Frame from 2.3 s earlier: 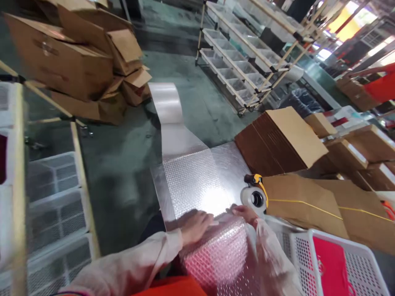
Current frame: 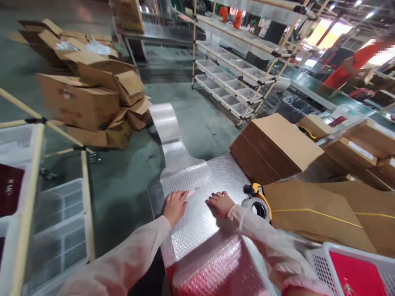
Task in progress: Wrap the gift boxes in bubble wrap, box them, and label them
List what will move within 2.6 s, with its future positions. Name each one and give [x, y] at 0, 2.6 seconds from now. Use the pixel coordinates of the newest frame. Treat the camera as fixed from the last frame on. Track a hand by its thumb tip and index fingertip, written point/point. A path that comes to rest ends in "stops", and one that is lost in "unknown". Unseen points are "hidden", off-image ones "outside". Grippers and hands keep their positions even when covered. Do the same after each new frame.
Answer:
pink gift box in bubble wrap: [216, 270] outside
yellow tape dispenser: [257, 203] outside
left hand: [185, 201]/[189, 193] outside
right hand: [215, 215]/[206, 203] outside

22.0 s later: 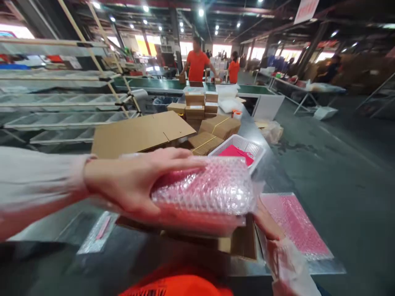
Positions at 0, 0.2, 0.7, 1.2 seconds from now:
pink gift box in bubble wrap: [197, 191] [191, 206] [195, 227] [195, 207]
open brown cardboard box: [207, 238] [189, 230] [194, 216] [194, 216]
left hand: [166, 208]/[206, 165] [172, 220]/[204, 194] [167, 249]/[205, 221] [189, 223]/[205, 200]
right hand: [249, 195]/[248, 180] [244, 199]/[247, 182] [261, 172]/[261, 166] [226, 162]/[228, 161]

